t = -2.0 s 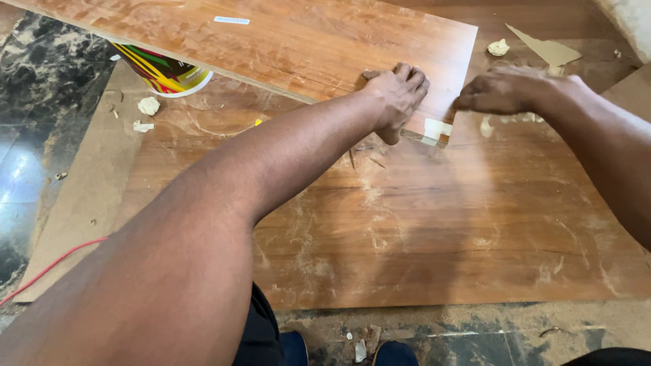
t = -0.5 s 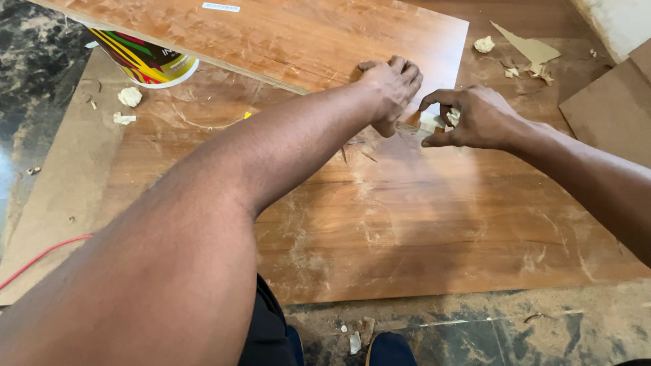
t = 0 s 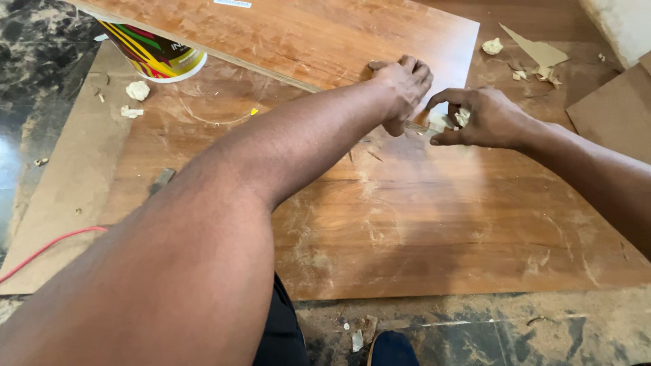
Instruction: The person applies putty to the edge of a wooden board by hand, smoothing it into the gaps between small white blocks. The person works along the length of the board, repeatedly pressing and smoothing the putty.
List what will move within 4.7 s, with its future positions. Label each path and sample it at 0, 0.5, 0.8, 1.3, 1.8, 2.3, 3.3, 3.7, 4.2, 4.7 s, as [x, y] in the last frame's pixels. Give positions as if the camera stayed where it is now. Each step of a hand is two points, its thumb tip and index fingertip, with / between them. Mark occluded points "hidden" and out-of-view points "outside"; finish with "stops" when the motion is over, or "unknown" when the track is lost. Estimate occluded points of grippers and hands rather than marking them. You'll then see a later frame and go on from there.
crumpled wad of cream masking tape: [462, 117] [465, 107] [462, 109] [456, 112] [495, 145] [505, 161] [474, 180] [436, 230] [508, 126] [462, 117]
right hand: [435, 144]/[434, 111] [436, 116]/[430, 112] [436, 120]/[449, 115] [439, 118]/[429, 111] [456, 111]/[455, 113] [460, 130]/[468, 144] [433, 144]/[441, 146] [398, 217]/[408, 223] [492, 92]/[489, 63] [436, 146]/[436, 112]

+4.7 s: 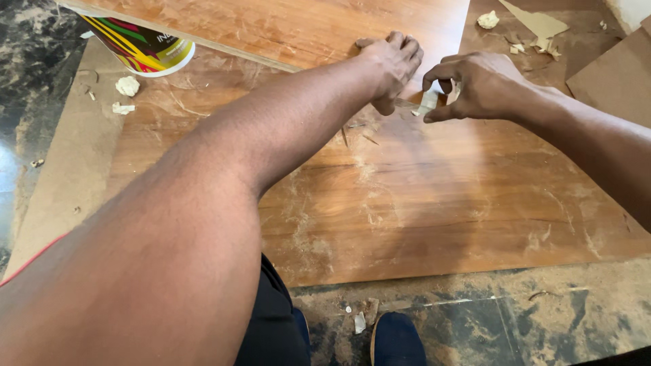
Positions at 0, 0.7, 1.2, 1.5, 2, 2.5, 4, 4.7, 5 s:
crumpled wad of cream masking tape: [453, 91] [456, 95] [448, 96] [451, 96] [449, 96] [452, 101] [497, 143] [482, 84] [482, 114]
right hand: [427, 124]/[426, 88] [426, 119]/[439, 90] [422, 118]/[439, 99] [421, 117]/[432, 92] [422, 116]/[436, 91] [422, 116]/[446, 112] [436, 136]/[439, 142] [429, 117]/[442, 125] [431, 142]/[423, 116]

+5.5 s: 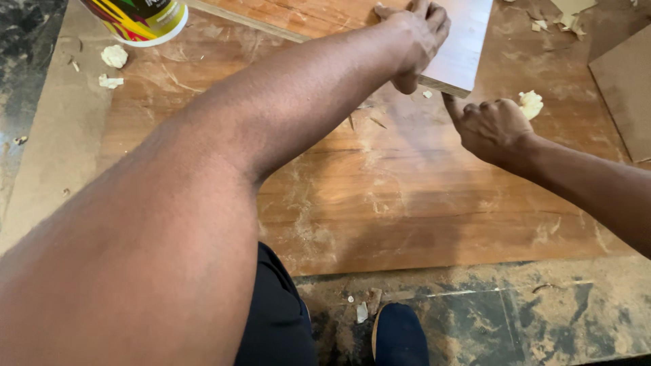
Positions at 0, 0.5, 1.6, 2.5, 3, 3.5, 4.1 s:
crumpled wad of cream masking tape: [530, 104] [537, 110] [527, 101] outside outside outside hidden
left hand: [407, 81]/[439, 29] [402, 80]/[438, 22] [406, 89]/[444, 19] outside outside outside outside
right hand: [467, 122]/[451, 88] [472, 127]/[457, 84] [532, 40]/[524, 58] outside outside outside outside

